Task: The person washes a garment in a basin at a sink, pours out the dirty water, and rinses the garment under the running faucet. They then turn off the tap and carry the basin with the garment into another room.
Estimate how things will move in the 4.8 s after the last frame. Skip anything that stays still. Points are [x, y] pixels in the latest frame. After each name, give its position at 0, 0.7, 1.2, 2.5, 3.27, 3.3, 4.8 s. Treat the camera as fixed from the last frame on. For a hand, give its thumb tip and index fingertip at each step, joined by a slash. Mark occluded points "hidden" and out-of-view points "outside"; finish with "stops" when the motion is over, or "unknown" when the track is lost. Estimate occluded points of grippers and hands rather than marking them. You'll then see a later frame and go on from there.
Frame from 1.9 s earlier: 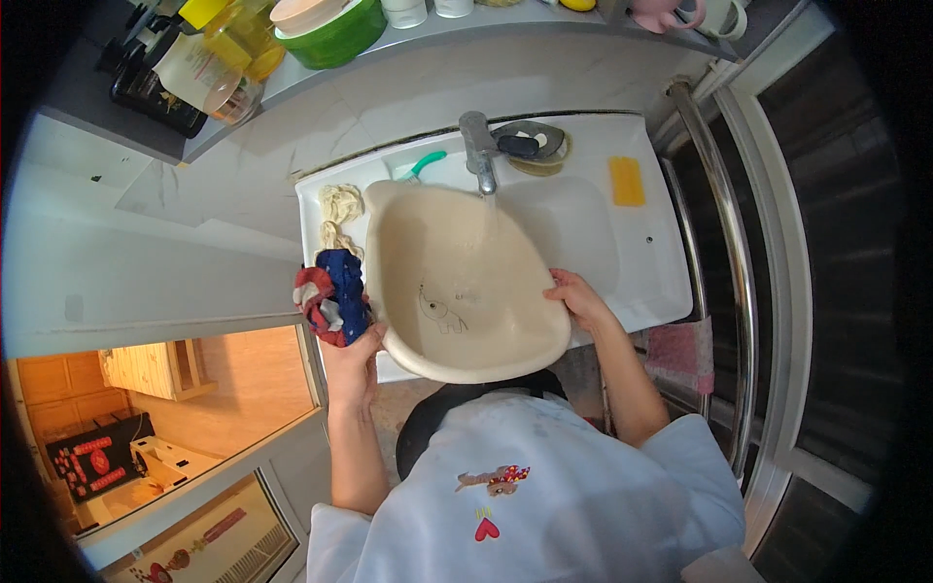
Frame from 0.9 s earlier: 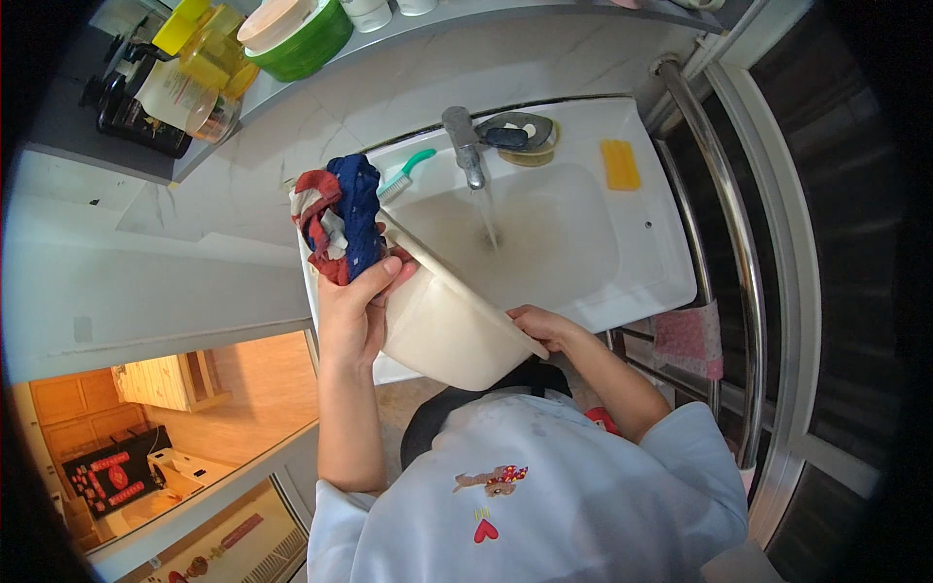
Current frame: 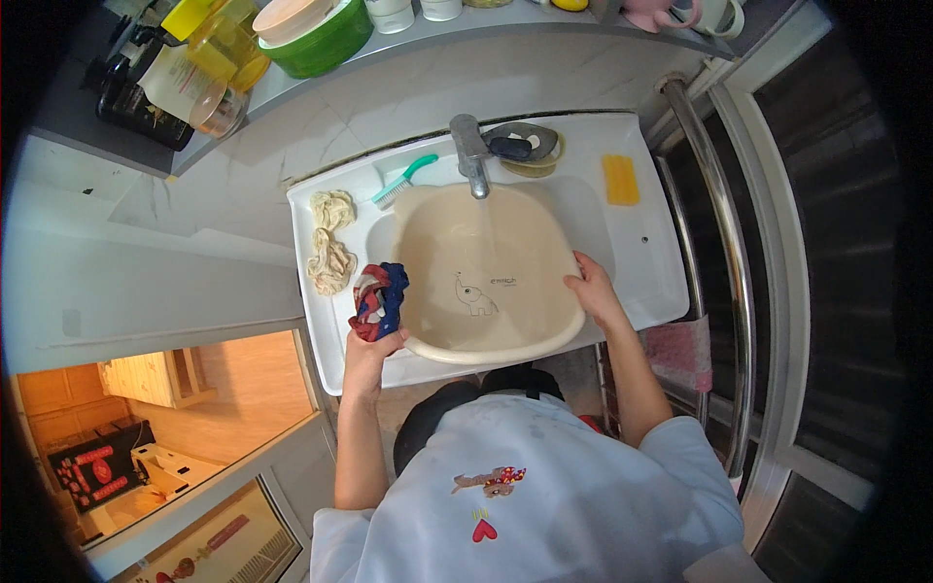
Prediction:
navy and red patterned garment: [379, 300] [397, 307] [422, 288] [499, 243] stops
left hand: [403, 330]/[392, 314] [417, 335]/[407, 325] [435, 319]/[411, 289] [422, 356]/[427, 350] [464, 427]/[470, 414] [460, 426]/[466, 415] [364, 382]/[357, 363]
right hand: [567, 279]/[564, 253] [570, 262]/[575, 237] [500, 275]/[502, 241] [534, 248]/[540, 219] [542, 241]/[539, 221] [542, 244]/[540, 224] [568, 292]/[570, 275]

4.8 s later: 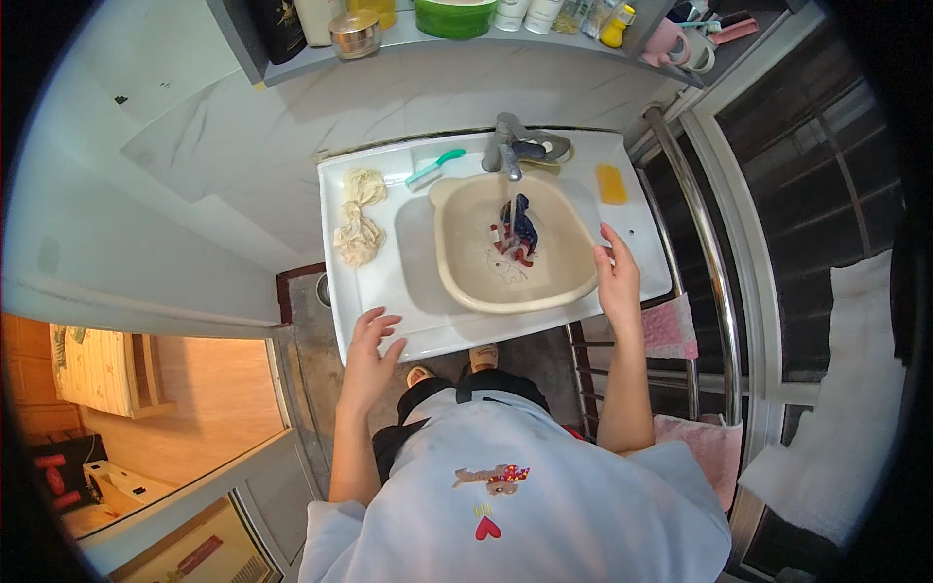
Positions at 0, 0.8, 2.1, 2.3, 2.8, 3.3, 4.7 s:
navy and red patterned garment: [516, 230] [515, 227] [522, 237] [523, 217] [532, 192] [507, 236] [490, 236]
left hand: [404, 343]/[399, 322] [374, 365]/[362, 347] [373, 370]/[361, 350] [377, 358]/[367, 337] [375, 363]/[365, 343] [386, 355]/[377, 335] [471, 219]/[488, 221]
right hand: [599, 246]/[596, 236] [524, 248]/[528, 221] [516, 228]/[525, 209] [529, 211]/[536, 196] [548, 163]/[557, 161] [523, 214]/[526, 204] [477, 251]/[480, 246]

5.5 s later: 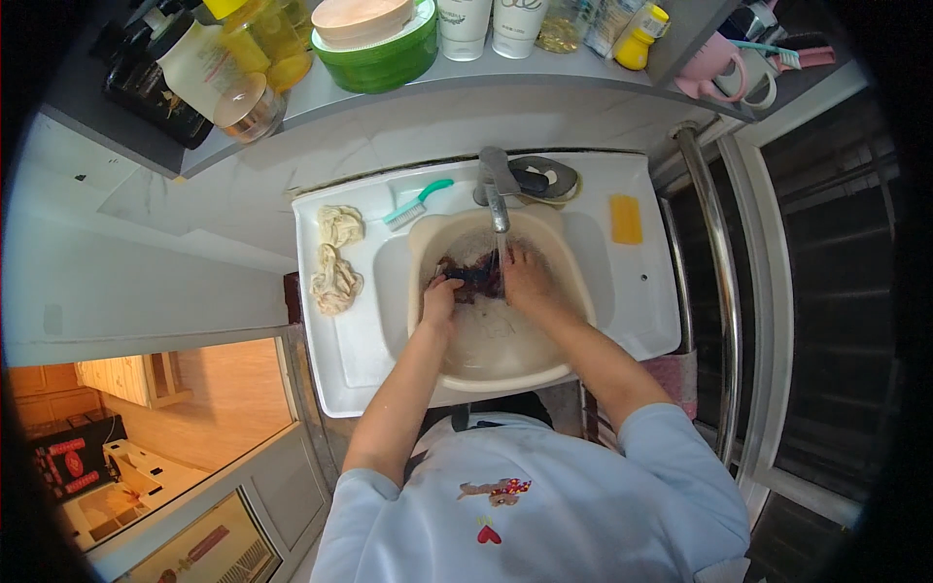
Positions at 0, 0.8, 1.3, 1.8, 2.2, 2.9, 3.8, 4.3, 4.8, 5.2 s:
navy and red patterned garment: [475, 277] [492, 287] [494, 282] [461, 301] [472, 298] [487, 288] stops
left hand: [458, 281]/[455, 271] [437, 278]/[438, 264] [448, 290]/[448, 273] [482, 294]/[470, 287] [501, 302]/[509, 281] [439, 286]/[437, 269] [488, 309]/[482, 269] [446, 307]/[443, 284] [427, 345]/[435, 324] [359, 388]/[355, 364]
right hand: [508, 275]/[510, 253] [532, 292]/[531, 273] [535, 264]/[533, 259] [463, 362]/[455, 351] [512, 262]/[499, 269] [540, 277]/[553, 256] [505, 285]/[505, 252] [537, 262]/[540, 260] [538, 300]/[535, 287] [703, 344]/[673, 334]

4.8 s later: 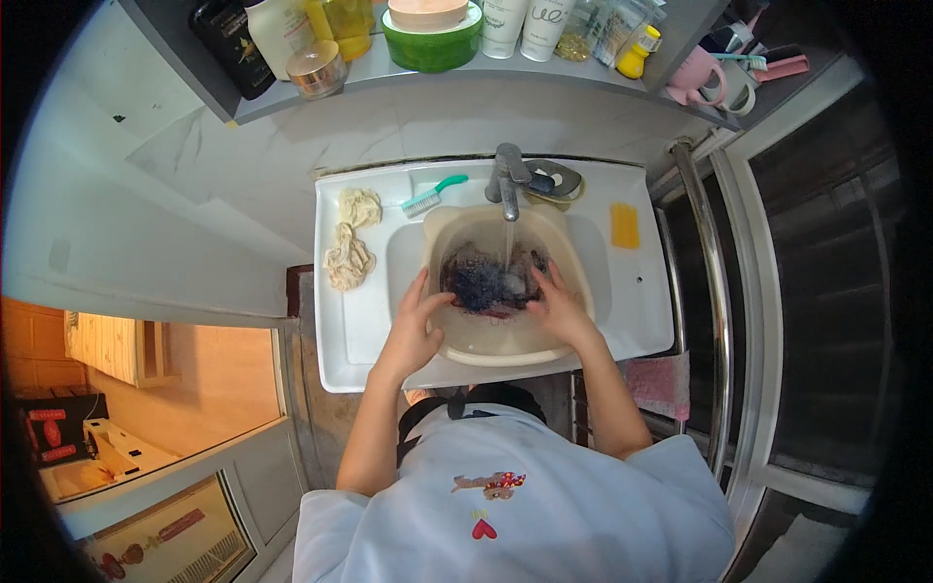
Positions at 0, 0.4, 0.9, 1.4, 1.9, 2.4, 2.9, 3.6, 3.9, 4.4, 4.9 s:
cream plastic wash basin: [506, 286] [506, 286] [506, 286] [506, 286] [506, 286] [501, 287] [479, 324] [253, 414] [194, 412] [141, 387] [123, 347]
left hand: [437, 319]/[446, 298] [364, 358]/[363, 334] [353, 362]/[352, 341] [368, 352]/[369, 329] [398, 344]/[395, 318] [439, 320]/[432, 287] [411, 374]/[408, 328] [246, 481]/[229, 441] [217, 479]/[202, 457] [165, 443]/[156, 436] [127, 396]/[125, 384]
right hand: [542, 289]/[540, 277] [695, 293]/[668, 279] [544, 300]/[547, 284] [558, 251]/[572, 213] [542, 222]/[524, 184] [567, 285]/[569, 266] [560, 318]/[559, 293] [320, 370]/[308, 339] [210, 356]/[198, 339] [139, 339]/[135, 331] [131, 315]/[130, 302]

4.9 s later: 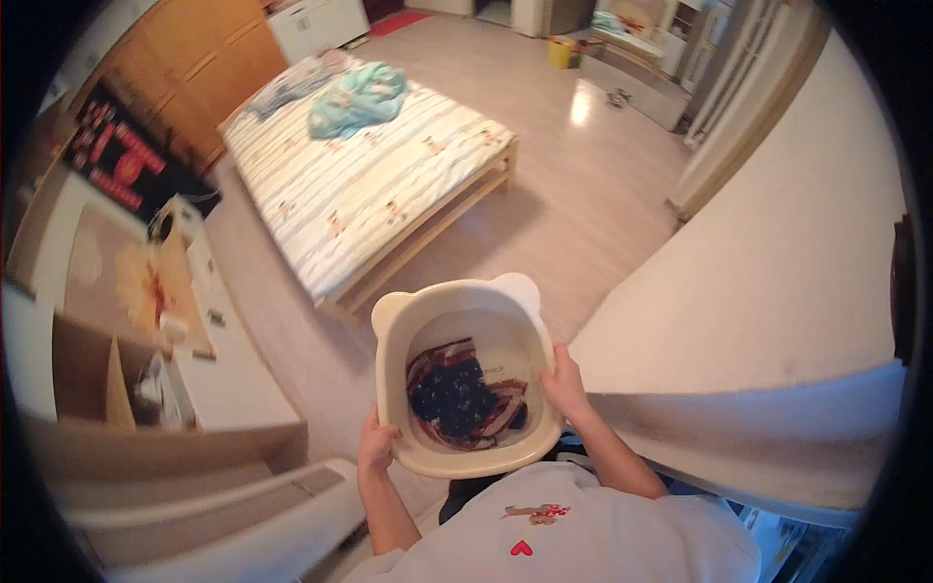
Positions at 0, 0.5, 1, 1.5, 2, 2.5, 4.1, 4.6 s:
cream plastic wash basin: [466, 377] [472, 211] [575, 140] [677, 135] [733, 188] [804, 265] [828, 442] [826, 449]
navy and red patterned garment: [459, 395] [459, 395] [459, 395] [459, 395] [459, 395] [459, 395] [459, 395] [829, 443]
left hand: [397, 432]/[395, 399] [386, 238]/[400, 208] [511, 138]/[522, 126] [626, 102]/[641, 106] [711, 151]/[716, 158] [798, 229]/[800, 237] [841, 432]/[836, 436] [833, 445]/[826, 458]
right hand: [541, 369]/[548, 346] [541, 237]/[554, 224] [623, 170]/[633, 166] [696, 169]/[707, 176] [744, 220]/[750, 232] [802, 293]/[805, 306] [819, 439]/[816, 444] [826, 441]/[823, 452]

